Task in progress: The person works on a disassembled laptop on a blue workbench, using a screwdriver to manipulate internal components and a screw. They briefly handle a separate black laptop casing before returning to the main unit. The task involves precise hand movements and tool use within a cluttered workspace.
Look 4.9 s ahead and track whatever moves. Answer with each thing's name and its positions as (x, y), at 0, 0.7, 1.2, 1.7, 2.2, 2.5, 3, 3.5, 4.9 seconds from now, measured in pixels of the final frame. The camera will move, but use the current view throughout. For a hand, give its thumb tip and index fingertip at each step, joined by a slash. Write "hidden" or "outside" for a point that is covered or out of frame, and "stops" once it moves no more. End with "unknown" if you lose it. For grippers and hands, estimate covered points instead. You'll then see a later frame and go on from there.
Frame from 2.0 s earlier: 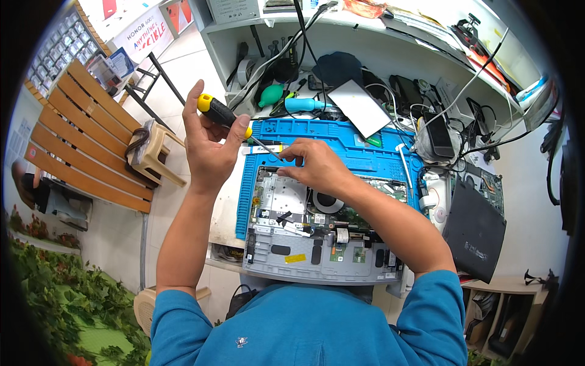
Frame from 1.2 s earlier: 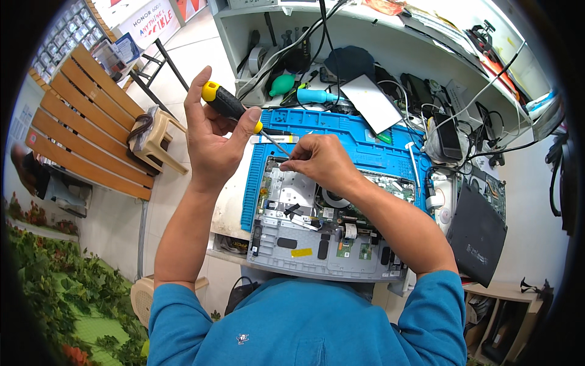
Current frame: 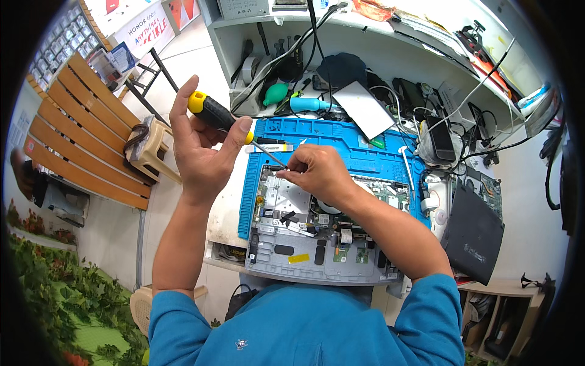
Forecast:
yellow and black screwdriver: (229, 123) (244, 132) (246, 131) (267, 126) (270, 132) (263, 131) (261, 136) (260, 140) (254, 137)
left hand: (248, 122)/(198, 79) (266, 144)/(233, 86) (262, 140)/(239, 93) (273, 136)/(279, 111) (270, 120)/(277, 107) (265, 126)/(270, 110) (259, 128)/(271, 112) (258, 125)/(268, 104) (260, 124)/(263, 106)
right hand: (281, 176)/(293, 172) (274, 179)/(280, 163) (315, 175)/(297, 166) (317, 161)/(299, 155) (258, 156)/(260, 141) (279, 154)/(279, 139) (310, 155)/(307, 149) (343, 152)/(340, 149) (377, 164)/(374, 161)

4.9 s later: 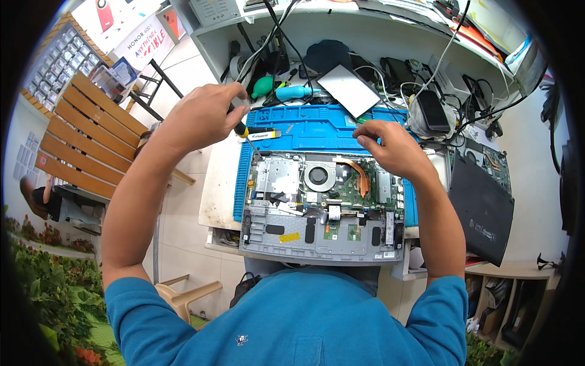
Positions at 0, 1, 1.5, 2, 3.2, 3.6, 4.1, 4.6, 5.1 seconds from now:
yellow and black screwdriver: (239, 125) (223, 108) (247, 86) (247, 86) (322, 107) (384, 110) (400, 119) (406, 119) (410, 121)
left hand: (241, 113)/(244, 97) (235, 113)/(205, 72) (256, 81)/(228, 64) (256, 82)/(228, 67) (338, 107)/(298, 56) (389, 133)/(387, 47) (407, 138)/(412, 90) (411, 136)/(420, 90) (414, 135)/(428, 106)
right hand: (361, 139)/(360, 137) (400, 185)/(397, 177) (415, 202)/(415, 195) (409, 204)/(410, 196) (364, 176)/(367, 172) (381, 171)/(390, 159) (407, 174)/(403, 170) (411, 180)/(406, 175) (411, 178)/(406, 173)

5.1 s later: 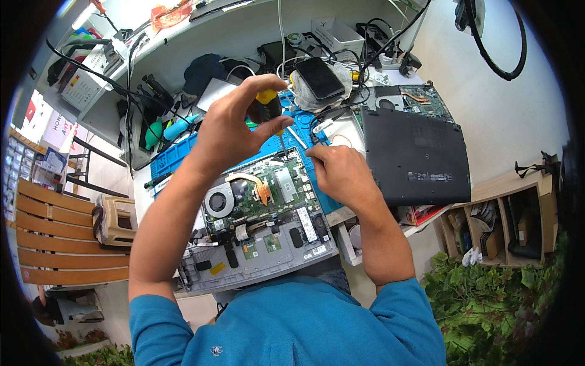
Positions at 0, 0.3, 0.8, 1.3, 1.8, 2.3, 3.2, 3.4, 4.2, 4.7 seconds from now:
yellow and black screwdriver: (271, 111) (277, 109) (284, 130) (285, 128) (288, 127) (284, 131) (286, 117) (287, 118) (171, 90) (143, 132)
left hand: (286, 122)/(284, 84) (282, 101)/(285, 82) (285, 106)/(302, 95) (296, 105)/(285, 93) (298, 105)/(285, 97) (296, 105)/(285, 94) (289, 119)/(306, 84) (294, 126)/(312, 93) (191, 100)/(159, 52) (156, 128)/(125, 113)
right hand: (317, 161)/(312, 156) (315, 152)/(308, 146) (283, 148)/(280, 141) (273, 148)/(282, 140) (277, 146)/(286, 140) (281, 147)/(282, 145) (321, 158)/(301, 157) stops

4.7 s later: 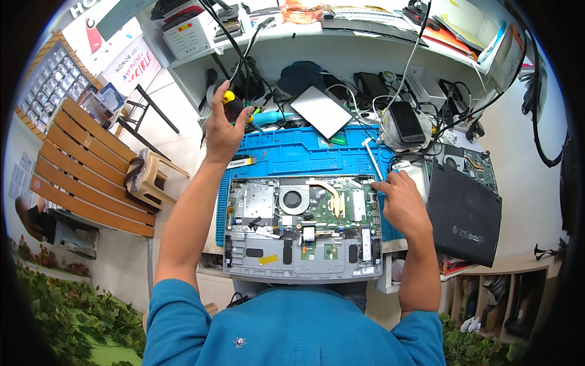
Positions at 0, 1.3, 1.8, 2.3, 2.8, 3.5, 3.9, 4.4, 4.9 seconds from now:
yellow and black screwdriver: (238, 108) (355, 129) (359, 131) (378, 135) (395, 146) (390, 154) (388, 157) (388, 155) (381, 163)
left hand: (251, 109)/(226, 82) (368, 132)/(349, 91) (370, 134)/(355, 92) (385, 150)/(388, 104) (404, 154)/(407, 133) (398, 138)/(404, 129) (398, 137)/(406, 125) (397, 135)/(409, 130) (395, 136)/(401, 121)
right hand: (389, 196)/(376, 186) (390, 190)/(382, 185) (392, 188)/(384, 182) (390, 187)/(384, 178) (373, 172)/(377, 171) (394, 168)/(392, 162) stops

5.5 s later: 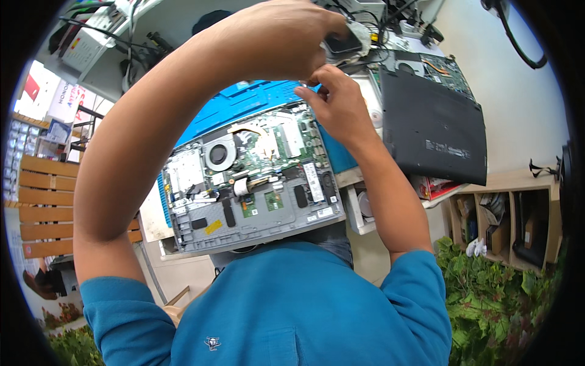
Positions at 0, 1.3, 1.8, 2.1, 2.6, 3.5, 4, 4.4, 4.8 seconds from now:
yellow and black screwdriver: hidden (305, 77) (269, 32) (92, 154) (105, 227) (173, 235) (174, 233) stops
opened gray laptop with exposed motherboard: (249, 179) (249, 179) (249, 179) (249, 179) (249, 179) (243, 180) (241, 180) stops
left hand: (304, 49)/(307, 36) (316, 63)/(329, 48) (291, 44)/outside (99, 134)/(56, 115) (93, 219)/(71, 213) (185, 237)/(179, 216) (186, 238)/(186, 222) (185, 234)/(183, 216) (185, 235)/(180, 214)
right hand: (298, 89)/(308, 89) (310, 103)/(311, 97) (309, 101)/(315, 92) (278, 260)/(326, 255) (135, 350)/outside (343, 173)/(344, 166) (339, 170)/(341, 164) (335, 168)/(340, 160) (353, 179)/(351, 172)

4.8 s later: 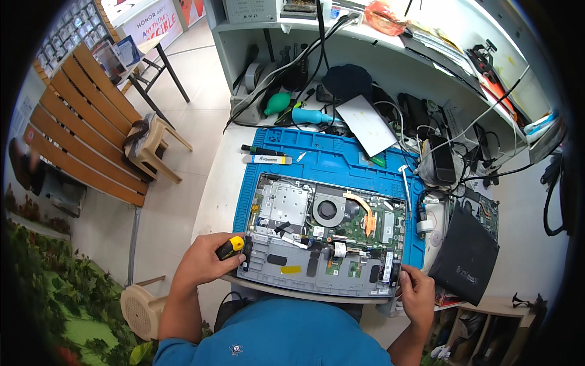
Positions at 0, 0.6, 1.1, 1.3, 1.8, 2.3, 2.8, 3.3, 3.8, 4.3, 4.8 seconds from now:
yellow and black screwdriver: (229, 248) (225, 256) (165, 206) (172, 174) (214, 162) (214, 165) (223, 250) (223, 265) stops
left hand: (243, 260)/(243, 236) (242, 269)/(241, 243) (186, 212)/(181, 194) (197, 181)/(178, 149) (234, 170)/(196, 126) (228, 170)/(189, 129) (237, 260)/(238, 237) (236, 276)/(233, 264) (236, 277)/(230, 264) (234, 277)/(229, 265) (231, 275)/(226, 266)
right hand: (403, 274)/(401, 268) (397, 289)/(402, 266) (405, 281)/(407, 266) (402, 275)/(404, 265) (405, 269)/(406, 263) (405, 271)/(406, 265) (398, 283)/(399, 275) (396, 288)/(397, 275) stops

